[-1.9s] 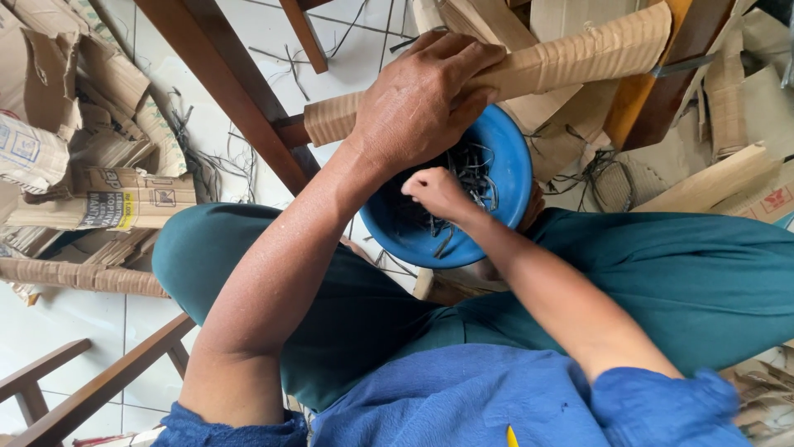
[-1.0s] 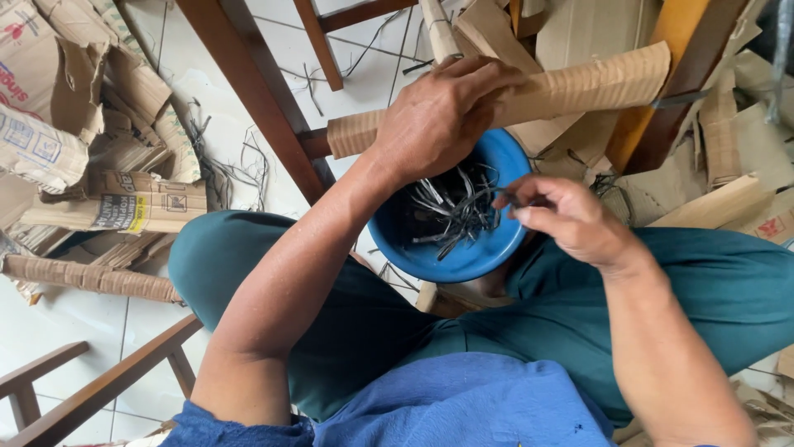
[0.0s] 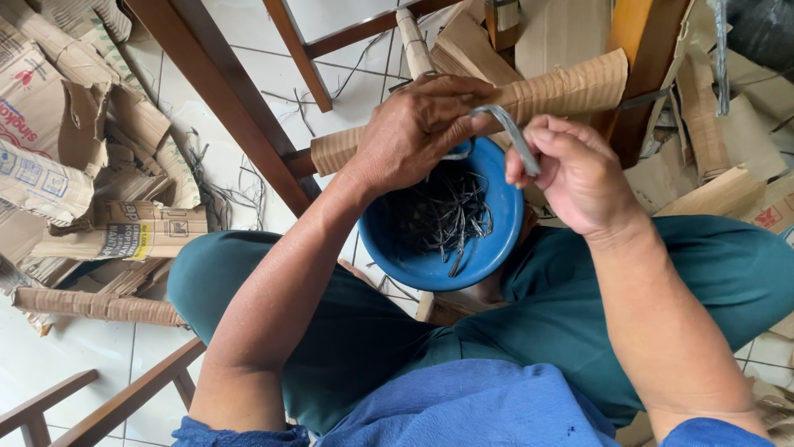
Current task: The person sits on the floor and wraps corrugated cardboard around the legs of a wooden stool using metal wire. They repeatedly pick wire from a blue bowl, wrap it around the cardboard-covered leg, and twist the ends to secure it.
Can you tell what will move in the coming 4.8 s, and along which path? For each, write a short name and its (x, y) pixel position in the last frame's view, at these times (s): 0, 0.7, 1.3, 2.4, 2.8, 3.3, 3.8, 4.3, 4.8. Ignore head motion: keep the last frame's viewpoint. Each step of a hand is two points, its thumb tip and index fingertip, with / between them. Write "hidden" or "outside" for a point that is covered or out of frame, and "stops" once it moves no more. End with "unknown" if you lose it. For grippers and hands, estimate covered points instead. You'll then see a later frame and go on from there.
dark grey tie strip: (502, 117) (498, 122) (488, 165) (503, 164) (572, 119) (569, 65) (522, 108) (519, 107) (505, 111)
left hand: (483, 120)/(499, 113) (481, 102)/(485, 87) (474, 125)/(481, 94) (468, 122)/(487, 94) (475, 129)/(497, 81) (556, 93)/(548, 111) (529, 37)/(512, 70) (528, 75)/(510, 101) (513, 55)/(500, 62)
right hand: (537, 138)/(523, 158) (507, 152)/(492, 175) (488, 183)/(486, 166) (502, 177)/(509, 177) (557, 140)/(552, 142) (576, 93)/(578, 53) (530, 146)/(506, 158) (507, 100)/(501, 109) (503, 122)/(493, 144)

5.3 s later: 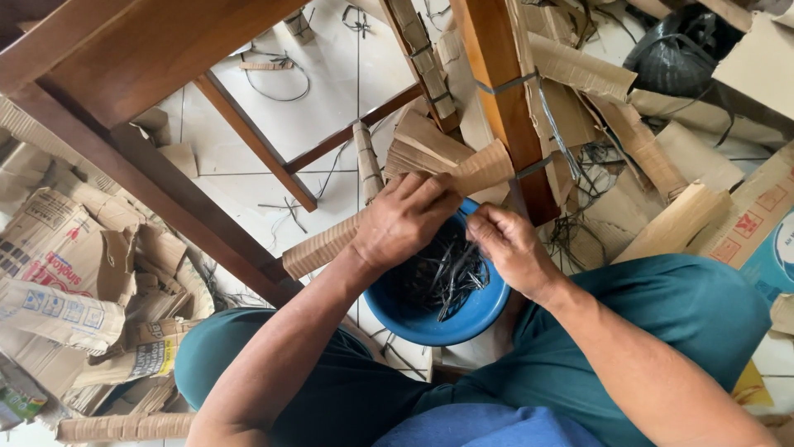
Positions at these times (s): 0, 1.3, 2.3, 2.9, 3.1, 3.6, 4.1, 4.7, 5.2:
dark grey tie strip: (462, 214) (469, 176) (471, 175) (474, 171) (469, 178) (482, 187) (470, 181) stops
left hand: (453, 201)/(457, 199) (459, 173)/(461, 182) (471, 161)/(468, 171) (468, 157)/(466, 169) (457, 167)/(454, 144) (473, 194)/(479, 184) (438, 157)/(445, 164) (430, 139)/(432, 146) (444, 157)/(426, 172)
right hand: (470, 221)/(466, 239) (472, 193)/(487, 169) (480, 195)/(488, 196) (478, 184)/(470, 170) (473, 190)/(472, 190) (492, 181)/(488, 188) (506, 214)/(501, 216) (500, 218)/(479, 210) (498, 224)/(480, 216)

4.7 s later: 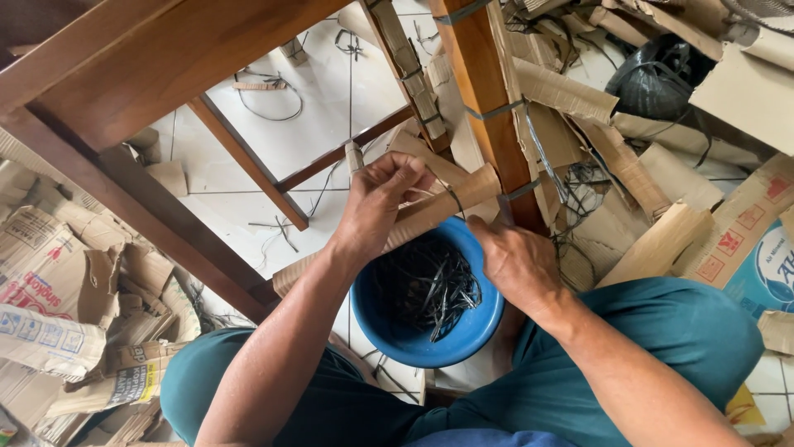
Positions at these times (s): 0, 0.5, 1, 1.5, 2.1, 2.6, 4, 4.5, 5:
left hand: (420, 161)/(423, 167) (434, 179)/(416, 193) (458, 188)/(466, 189) (464, 209)/(470, 206) (455, 199)/(462, 193) (450, 198)/(448, 198) (425, 195)/(427, 199) (422, 204)/(418, 185) (392, 246)/(384, 209)
right hand: (490, 238)/(470, 230) (489, 244)/(470, 236) (485, 244)/(468, 240) (498, 196)/(478, 204) (462, 207)/(460, 196) (467, 210)/(464, 207) (475, 224)/(471, 223) (460, 241)/(460, 248) (459, 307)/(440, 312)

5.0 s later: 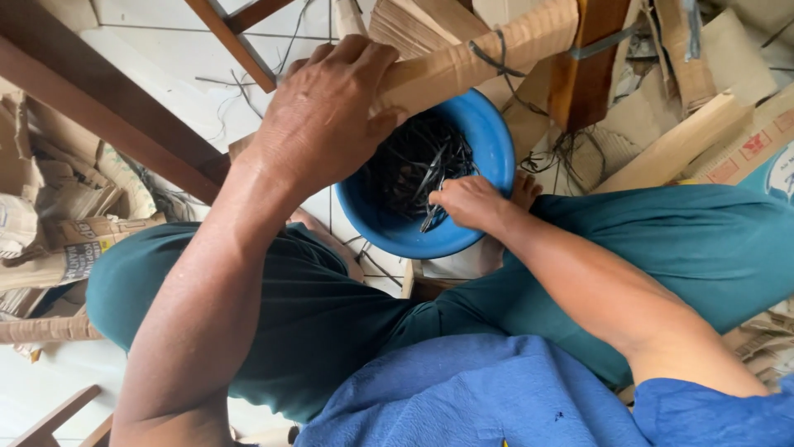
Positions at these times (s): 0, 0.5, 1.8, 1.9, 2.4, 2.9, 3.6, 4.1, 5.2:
dark grey tie strip: hidden (431, 216) (530, 114) (555, 95) (420, 117) (339, 181) (311, 134) (332, 146) (321, 119)
left hand: (400, 116)/(392, 59) (392, 122)/(385, 60) (445, 165)/(438, 191) (430, 154)/(426, 182) (349, 138)/(349, 157) (280, 104)/(293, 97) (261, 99)/(280, 107) (330, 143)/(339, 131) (309, 125)/(304, 88)
right hand: (455, 198)/(433, 202) (435, 211)/(434, 218) outside outside (509, 115)/(491, 75) (355, 185)/(347, 207) (347, 159)/(334, 169) (334, 164)/(342, 165) (304, 161)/(312, 141)

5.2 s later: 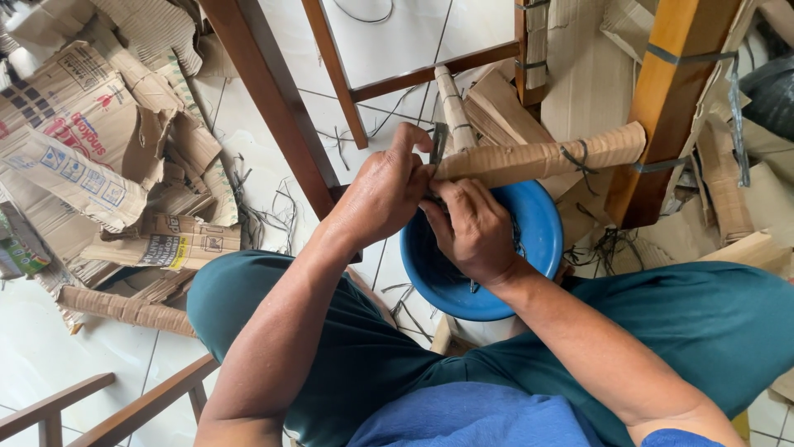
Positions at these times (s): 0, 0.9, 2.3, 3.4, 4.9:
dark grey tie strip: (434, 171) (421, 175) (421, 178) (424, 183) (416, 174)
left hand: (423, 173)/(429, 147) (412, 204)/(419, 176) (400, 150)/(400, 157) (406, 140)/(408, 144) (401, 133)/(405, 151)
right hand: (412, 199)/(424, 185) (420, 183)/(413, 195) (437, 197)/(439, 208) (441, 213)/(441, 220) (432, 207)/(434, 221)

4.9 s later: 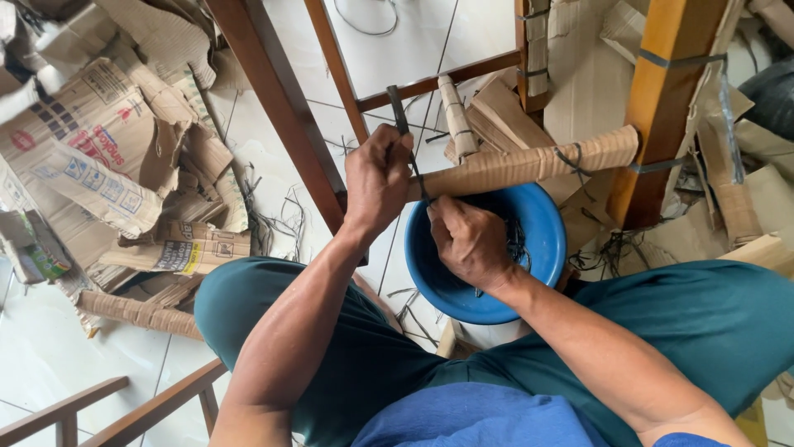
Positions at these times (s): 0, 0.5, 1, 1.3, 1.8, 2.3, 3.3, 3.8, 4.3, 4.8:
left hand: (403, 139)/(407, 156) (418, 158)/(414, 163) (433, 201)/(426, 212) (437, 201)/(439, 208) (412, 201)/(418, 196) (415, 199)/(416, 198) (417, 201)/(418, 200) (411, 199)/(414, 196) (407, 201)/(402, 187) (411, 206)/(402, 178)
right hand: (435, 210)/(437, 223) (464, 158)/(426, 138) (447, 168)/(458, 176) (454, 182)/(462, 188) (439, 185)/(424, 190) (441, 214)/(419, 193) (422, 223)/(412, 219) (430, 206)/(421, 208) (427, 202)/(415, 195) (422, 197)/(419, 197)

